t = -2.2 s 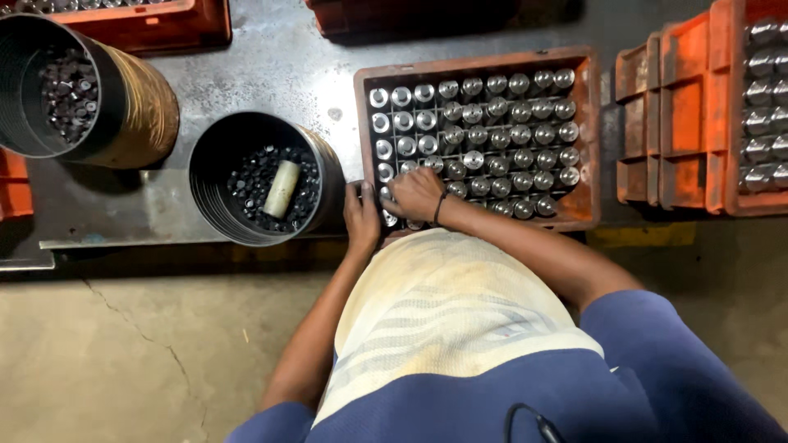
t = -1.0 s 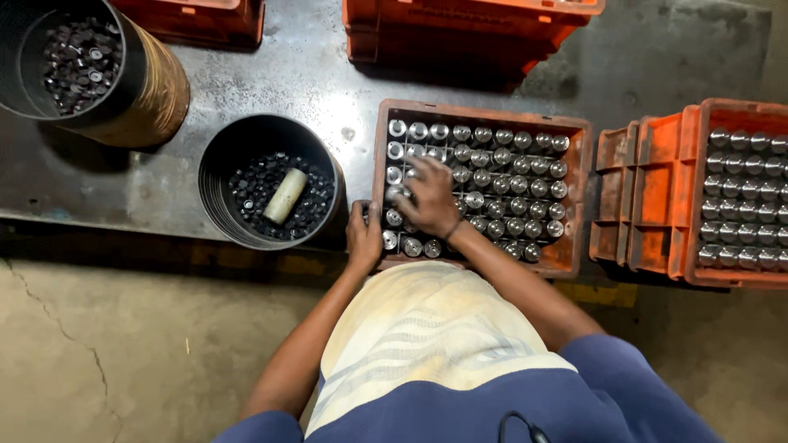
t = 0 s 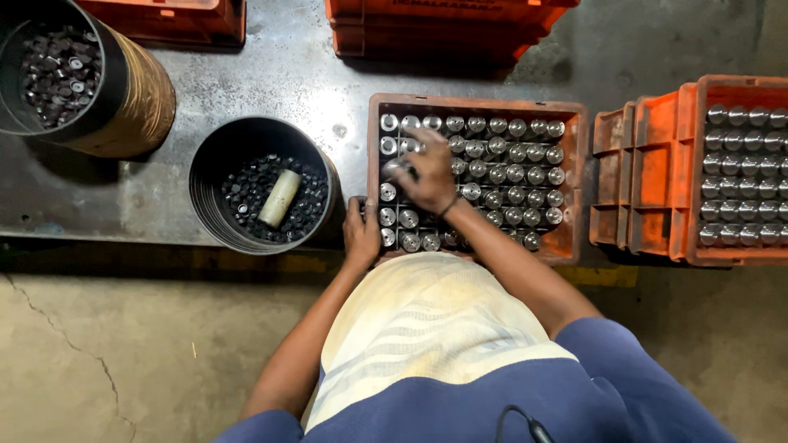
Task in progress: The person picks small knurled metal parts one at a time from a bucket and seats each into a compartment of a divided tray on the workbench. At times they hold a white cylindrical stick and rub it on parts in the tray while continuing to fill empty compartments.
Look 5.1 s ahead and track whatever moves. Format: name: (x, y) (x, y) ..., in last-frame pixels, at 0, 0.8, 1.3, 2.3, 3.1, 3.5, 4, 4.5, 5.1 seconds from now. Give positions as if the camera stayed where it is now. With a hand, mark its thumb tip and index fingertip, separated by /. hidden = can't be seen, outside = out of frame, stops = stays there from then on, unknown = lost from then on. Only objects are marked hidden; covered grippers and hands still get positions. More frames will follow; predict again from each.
shiny metal cylinder: (406, 145) (402, 142) (394, 147) (404, 123) (409, 146) stops
shiny metal cylinder: (410, 124) (410, 124) (410, 124) hidden (409, 122) (425, 132) (411, 122) stops
right hand: (393, 171)/(402, 169) (388, 151)/(402, 156) (388, 154)/(396, 135) (425, 89)/(421, 98) (403, 128)/(418, 131) (416, 117)/(419, 115) (403, 146)/(419, 151) (411, 158)/(422, 133) (459, 121)/(459, 135)

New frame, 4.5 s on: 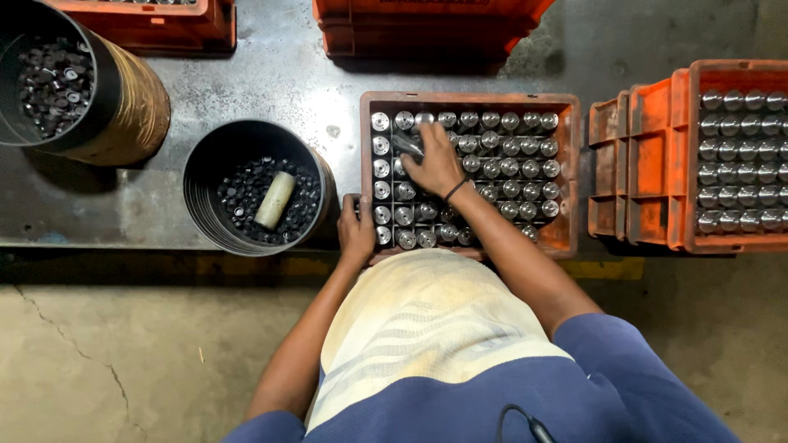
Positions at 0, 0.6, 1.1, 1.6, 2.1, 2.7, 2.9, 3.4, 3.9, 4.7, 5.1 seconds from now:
shiny metal cylinder: (408, 145) (422, 144) (419, 153) (438, 143) (424, 143) stops
shiny metal cylinder: hidden hidden hidden hidden hidden hidden hidden (412, 168) (408, 173) (452, 162) (431, 168)
right hand: (405, 156)/(415, 130) (451, 116)/(451, 131) (409, 166)/(414, 136) (425, 154)/(448, 127) (415, 125)/(433, 122) (422, 137)/(444, 102) (427, 141)/(440, 111) (405, 165)/(419, 166) (408, 186)/(415, 158) (467, 134)/(442, 146) (431, 183)/(441, 160)

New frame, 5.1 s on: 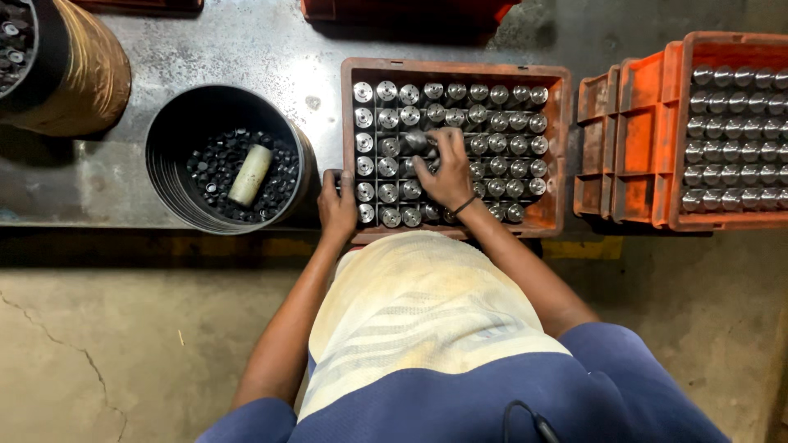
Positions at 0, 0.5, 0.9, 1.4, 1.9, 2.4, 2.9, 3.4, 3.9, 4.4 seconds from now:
black bucket of small dark parts: (229, 158) (229, 158) (229, 158) (229, 158) (229, 158) (229, 158) (229, 145) (247, 60) (252, 45) (252, 45)
left hand: (347, 173)/(344, 178) (346, 173)/(344, 179) (345, 173)/(344, 179) (344, 173)/(343, 180) (344, 174)/(343, 179) (316, 211)/(315, 214) (208, 219)/(225, 205) (245, 128)/(244, 135) (279, 139)/(280, 135) (268, 132)/(238, 120)
right hand: (416, 159)/(427, 135) (397, 173)/(400, 149) (397, 172)/(402, 144) (395, 176)/(400, 150) (437, 176)/(443, 168) (495, 207)/(498, 201) stops

